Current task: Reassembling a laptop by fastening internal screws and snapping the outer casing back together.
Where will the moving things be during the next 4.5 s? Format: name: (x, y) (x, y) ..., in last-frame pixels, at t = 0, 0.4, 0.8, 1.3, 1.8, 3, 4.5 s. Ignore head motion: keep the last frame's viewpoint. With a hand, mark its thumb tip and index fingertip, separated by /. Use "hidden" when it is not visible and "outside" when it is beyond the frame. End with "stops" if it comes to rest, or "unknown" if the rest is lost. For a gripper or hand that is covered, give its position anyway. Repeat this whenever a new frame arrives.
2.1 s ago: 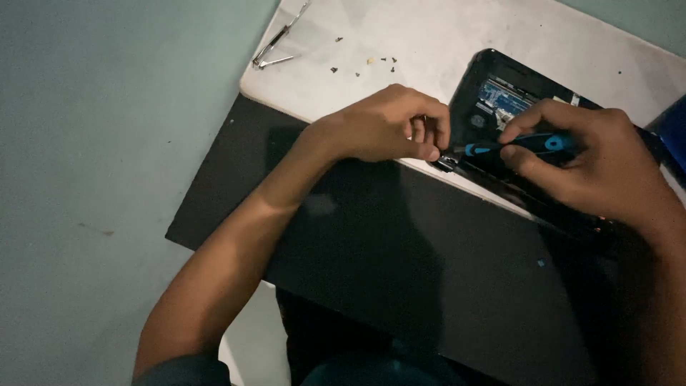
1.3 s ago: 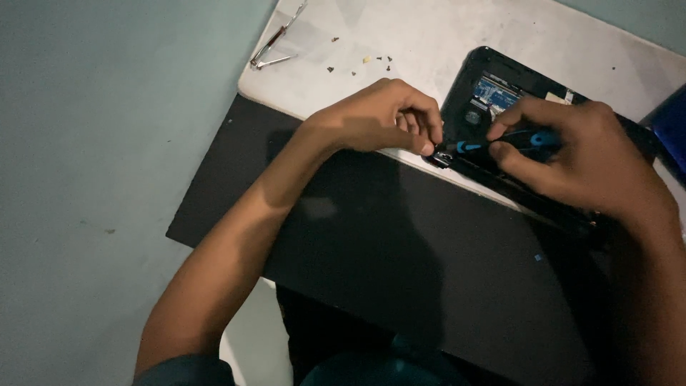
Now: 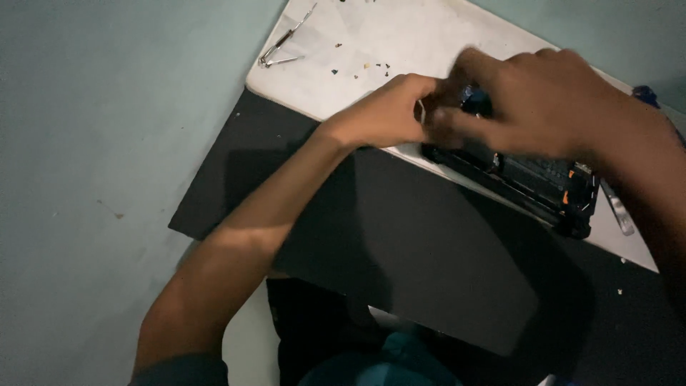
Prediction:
left hand: (455, 142)/(449, 122) (455, 128)/(460, 121) (457, 137)/(456, 127) (460, 144)/(475, 120) (439, 109)/(433, 123) (434, 125)/(445, 113) (438, 123)/(444, 102)
right hand: (440, 123)/(458, 88) (473, 125)/(472, 72) (468, 117)/(466, 78) (459, 105)/(495, 105) (461, 120)/(448, 102) (456, 147)/(457, 85) (469, 129)/(474, 103)

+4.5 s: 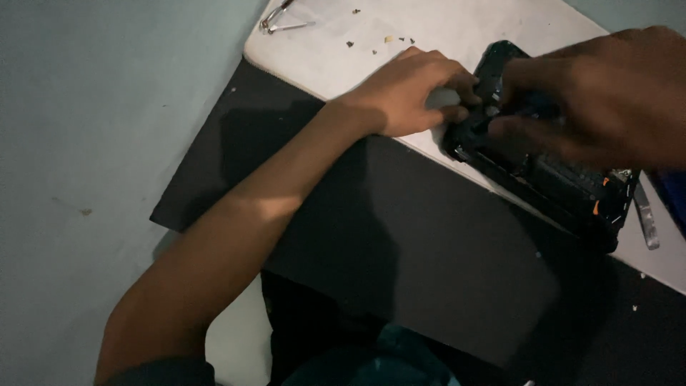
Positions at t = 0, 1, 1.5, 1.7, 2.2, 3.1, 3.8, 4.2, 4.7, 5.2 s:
blue and black screwdriver: (514, 107) (499, 118) (506, 112) (501, 116) (501, 116) hidden outside outside outside outside
tiny screw: hidden hidden hidden hidden hidden hidden hidden hidden outside (684, 204)
left hand: (465, 114)/(474, 89) (459, 114)/(475, 104) (391, 10)/(399, 7) (399, 18)/(404, 20) (399, 18)/(410, 17) (405, 38)/(411, 42) (400, 24)/(400, 22) (445, 36)/(457, 30) outside (685, 201)/(680, 188)
right hand: (503, 124)/(512, 94) (497, 135)/(479, 104) (486, 139)/(489, 128) (498, 149)/(487, 117) (485, 145)/(485, 109) (483, 143)/(508, 142) outside outside outside (679, 242)/(682, 221)

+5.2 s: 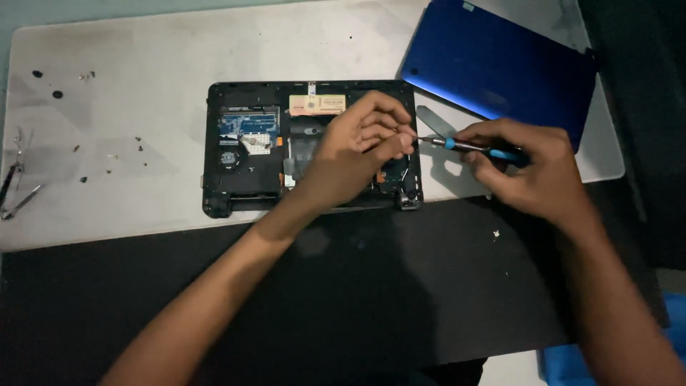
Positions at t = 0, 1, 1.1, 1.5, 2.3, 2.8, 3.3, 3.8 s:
blue and black screwdriver: (476, 150) (492, 180) (488, 184) (476, 184) (504, 149) (495, 158) (487, 159) (469, 148)
tiny screw: (416, 138) (425, 189) (424, 194) (423, 180) (422, 147) (423, 145) (420, 143) (415, 132)
left hand: (410, 138)/(407, 124) (425, 195)/(428, 185) (426, 203)/(426, 194) (420, 203)/(424, 193) (421, 157)/(408, 138) (417, 141)/(402, 133) (412, 138)/(399, 128) (406, 133)/(388, 124)
right hand: (468, 159)/(458, 138) (492, 208)/(478, 178) (483, 211)/(469, 188) (465, 208)/(457, 192) (491, 165)/(496, 143) (482, 170)/(484, 148) (478, 178)/(478, 153) (466, 166)/(462, 145)

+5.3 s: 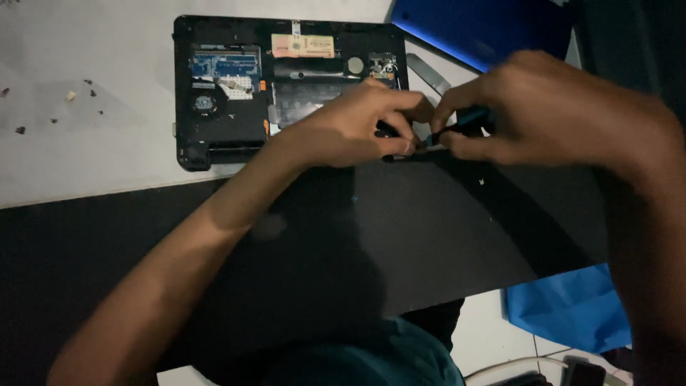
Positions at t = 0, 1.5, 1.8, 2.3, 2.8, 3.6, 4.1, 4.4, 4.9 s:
blue and black screwdriver: (459, 128) (453, 123) (460, 118) (465, 121) (453, 114) (463, 111) (465, 113) (460, 103) (457, 107)
left hand: (412, 151)/(436, 130) (416, 121)/(426, 116) (434, 155)/(423, 132) (429, 162)/(424, 140) (428, 152)/(440, 123) (425, 152)/(437, 138) (424, 157)/(427, 141) (424, 152)/(426, 144) (421, 155)/(433, 133)
right hand: (453, 151)/(434, 128) (440, 116)/(471, 91) (446, 125)/(461, 106) (431, 138)/(494, 123) (452, 147)/(445, 85) (458, 143)/(462, 106) (437, 136)/(478, 99) (442, 128)/(483, 110) (445, 136)/(446, 81)

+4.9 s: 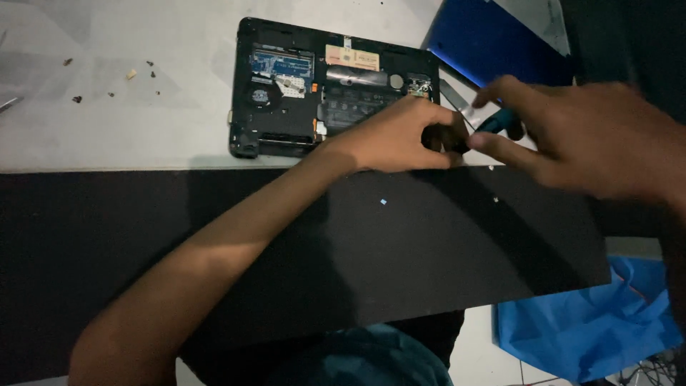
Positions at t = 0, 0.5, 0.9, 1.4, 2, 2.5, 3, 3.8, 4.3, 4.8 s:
blue and black screwdriver: (491, 125) (495, 125) (486, 139) (484, 139) (482, 139) (478, 134) (491, 70) (448, 88) (451, 97) (442, 116)
black laptop with exposed internals: (337, 95) (337, 95) (337, 95) (337, 95) (337, 95) (345, 99) (348, 102) (352, 111) (357, 116) (360, 151)
left hand: (458, 163)/(469, 145) (459, 157)/(460, 152) (428, 180)/(446, 142) (429, 179)/(446, 138) (340, 4)/outside (267, 100)/(232, 38) (263, 100)/(252, 60) (250, 80)/(239, 55) (259, 98)/(244, 80) (248, 131)/(242, 113)
right hand: (480, 149)/(480, 103) (484, 142)/(524, 125) (487, 141)/(520, 117) (478, 163)/(476, 130) (475, 159)/(478, 125) (468, 149)/(467, 132) (485, 75)/(471, 53) (462, 107)/(449, 78) (430, 117)/(443, 91) (426, 139)/(426, 126)

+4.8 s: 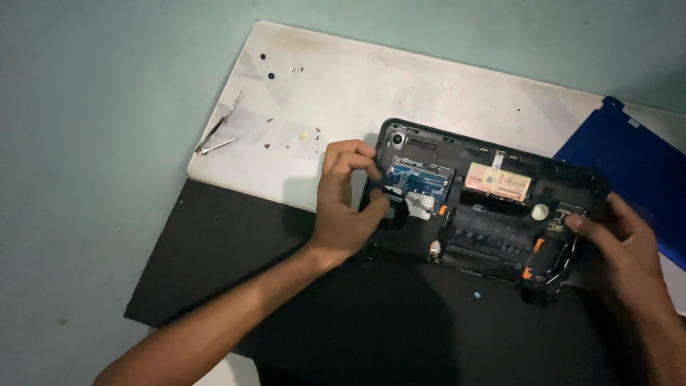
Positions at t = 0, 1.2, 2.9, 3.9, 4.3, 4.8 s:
blue and black screwdriver: (602, 195) hidden (570, 121) (478, 175) (409, 201) (410, 192)
black laptop with exposed internals: (482, 209) (500, 181) (443, 247) stops
left hand: (377, 190)/(377, 180) (376, 185)/(375, 179) (233, 182)/(247, 187) (328, 189)/(337, 176) (342, 202)/(339, 193) (350, 207)/(344, 204)
right hand: (568, 219)/(575, 192) (612, 170)/(642, 150) (521, 144)/(563, 105) (452, 200)/(468, 156) (404, 220)/(388, 186) (405, 210)/(387, 175)

